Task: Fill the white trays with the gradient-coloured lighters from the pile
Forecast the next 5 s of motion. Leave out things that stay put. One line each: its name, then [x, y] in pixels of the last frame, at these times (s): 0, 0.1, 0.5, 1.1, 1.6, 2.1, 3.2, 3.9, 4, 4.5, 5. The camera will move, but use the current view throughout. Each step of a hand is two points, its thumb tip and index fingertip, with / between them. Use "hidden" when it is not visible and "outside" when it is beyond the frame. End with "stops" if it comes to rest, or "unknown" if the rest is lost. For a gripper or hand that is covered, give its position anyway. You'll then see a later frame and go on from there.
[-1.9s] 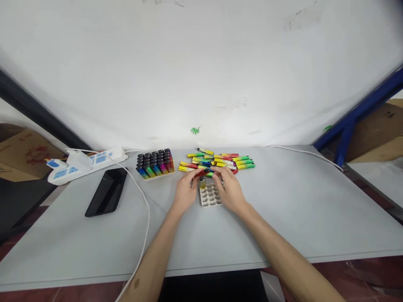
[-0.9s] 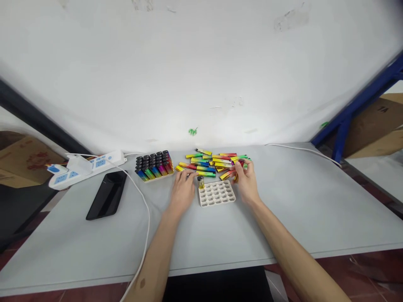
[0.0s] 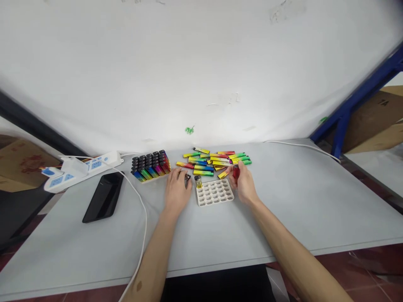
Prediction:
red-yellow lighter: [236, 173] [235, 174] [236, 172] [208, 180] stops
silver-yellow lighter: [187, 180] [187, 180] [188, 177] [181, 171] [187, 177] [194, 174] [233, 173] [233, 174] [234, 175] [221, 178] [213, 180]
green-yellow lighter: [203, 173] [203, 173] [203, 173] [203, 173] [203, 173] [203, 173] [189, 177] [187, 177] [187, 177] [184, 173] [180, 173]
left hand: [188, 179]/[188, 172] [188, 180]/[188, 172] [190, 177]/[189, 171] [182, 172]/[181, 165] [189, 177]/[191, 171] [192, 178]/[199, 169] [192, 180]/[191, 174] [192, 179]/[186, 175] [193, 179]/[186, 175] [191, 174]/[186, 170] [187, 168]/[186, 167]
right hand: [237, 161]/[228, 172] [235, 162]/[227, 170] [240, 161]/[228, 166] [211, 181]/[211, 175] [209, 183]/[201, 171] [216, 174]/[209, 168] [235, 160]/[230, 178] [233, 164]/[227, 174] [234, 164]/[227, 173] [220, 172]/[221, 172] [213, 180]/[211, 175]

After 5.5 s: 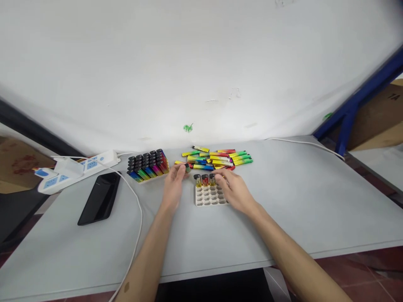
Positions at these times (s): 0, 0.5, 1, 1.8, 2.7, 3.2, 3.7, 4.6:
green-yellow lighter: [185, 169] [200, 170] [220, 162] [237, 168] [240, 172] [219, 178] [216, 181] [217, 181]
left hand: [184, 165]/[187, 166] [194, 163]/[198, 164] [199, 158]/[205, 162] [199, 176]/[202, 170] [210, 185]/[207, 183] [210, 189]/[207, 184] [209, 189]/[208, 184] [208, 187]/[205, 185]
right hand: [216, 177]/[212, 174] [211, 170]/[208, 167] [216, 166]/[216, 162] [246, 154]/[231, 170] [243, 158]/[236, 176] [217, 176]/[219, 174] [215, 182]/[217, 179] [223, 174]/[233, 169]

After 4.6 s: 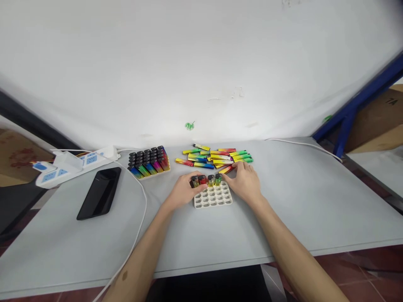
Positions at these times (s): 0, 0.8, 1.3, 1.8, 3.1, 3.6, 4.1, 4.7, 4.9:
red-yellow lighter: [225, 169] [231, 166] [235, 169] [244, 160] [232, 167] [223, 175] [225, 176] stops
left hand: [208, 184]/[205, 183] [207, 185]/[204, 179] [207, 186]/[203, 181] [207, 186]/[203, 183] [203, 186]/[200, 182] [202, 187]/[197, 185] [202, 187]/[198, 184] [201, 187]/[198, 181] [201, 187]/[196, 183]
right hand: [223, 173]/[233, 167] [225, 169]/[236, 162] [235, 171]/[237, 167] [241, 164]/[240, 161] [234, 160]/[227, 169] [223, 170]/[223, 170] [229, 174]/[226, 169] [245, 159]/[246, 157] [246, 159]/[260, 155]

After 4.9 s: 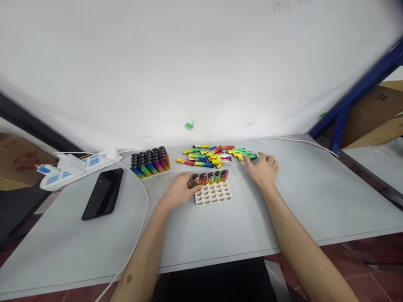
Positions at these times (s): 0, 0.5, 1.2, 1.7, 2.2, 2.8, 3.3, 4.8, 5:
green-yellow lighter: [247, 157] [245, 163] [248, 164] [247, 161] [245, 167] [246, 163] [232, 167] [201, 182] [201, 182]
green-yellow lighter: [242, 154] [242, 154] [242, 154] [242, 154] [242, 154] [242, 154] [242, 154] [246, 160] [247, 161]
right hand: [246, 157]/[259, 153] [248, 166]/[251, 164] [245, 154]/[244, 154] [246, 152]/[244, 160] [244, 157]/[244, 170] [249, 152]/[240, 162] [233, 170]/[236, 163] [248, 163]/[251, 158] [250, 165]/[255, 160]

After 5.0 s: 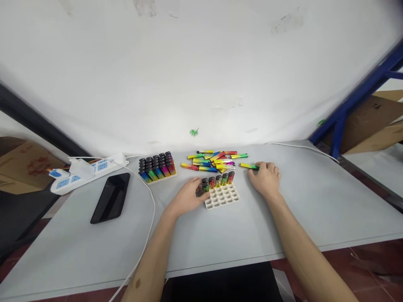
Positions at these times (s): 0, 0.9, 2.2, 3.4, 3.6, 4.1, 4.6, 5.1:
green-yellow lighter: [249, 166] [252, 167] [251, 170] [212, 186] stops
green-yellow lighter: [240, 156] [240, 156] [240, 156] [240, 156] [240, 156] [243, 159] [262, 156] [257, 161]
left hand: [209, 192]/[202, 193] [210, 192]/[202, 193] [213, 192]/[207, 188] [215, 193]/[210, 189] [217, 193]/[212, 186] stops
right hand: [252, 170]/[257, 165] [253, 157]/[248, 160] [255, 158]/[244, 164] [217, 191]/[213, 186] [234, 175]/[228, 173] [247, 163]/[247, 158] [259, 151]/[262, 154] [260, 150]/[256, 165]

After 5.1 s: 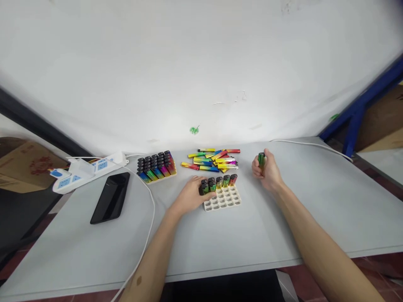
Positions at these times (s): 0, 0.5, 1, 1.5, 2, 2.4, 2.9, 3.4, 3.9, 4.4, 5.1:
green-yellow lighter: [261, 160] [259, 162] [254, 163] [244, 178] [219, 185] stops
silver-yellow lighter: hidden hidden hidden hidden [230, 165] [230, 165] [230, 165] [229, 167] [232, 171] [238, 172] [253, 176]
left hand: [217, 194]/[212, 185] [217, 194]/[212, 187] [217, 195]/[212, 179] [219, 193]/[215, 178] [220, 195]/[215, 180] [220, 195]/[216, 180] [220, 195]/[216, 180] [220, 194]/[216, 179] [218, 193]/[214, 180] [220, 192]/[209, 170] [219, 192]/[212, 174]
right hand: [265, 149]/[260, 165] [259, 151]/[257, 168] [257, 152]/[249, 164] [246, 168]/[245, 165] [225, 188]/[225, 185] [225, 187]/[225, 186] [229, 184]/[227, 184] [237, 171]/[235, 165] [239, 174]/[237, 170] [241, 174]/[242, 170] [253, 158]/[248, 175]

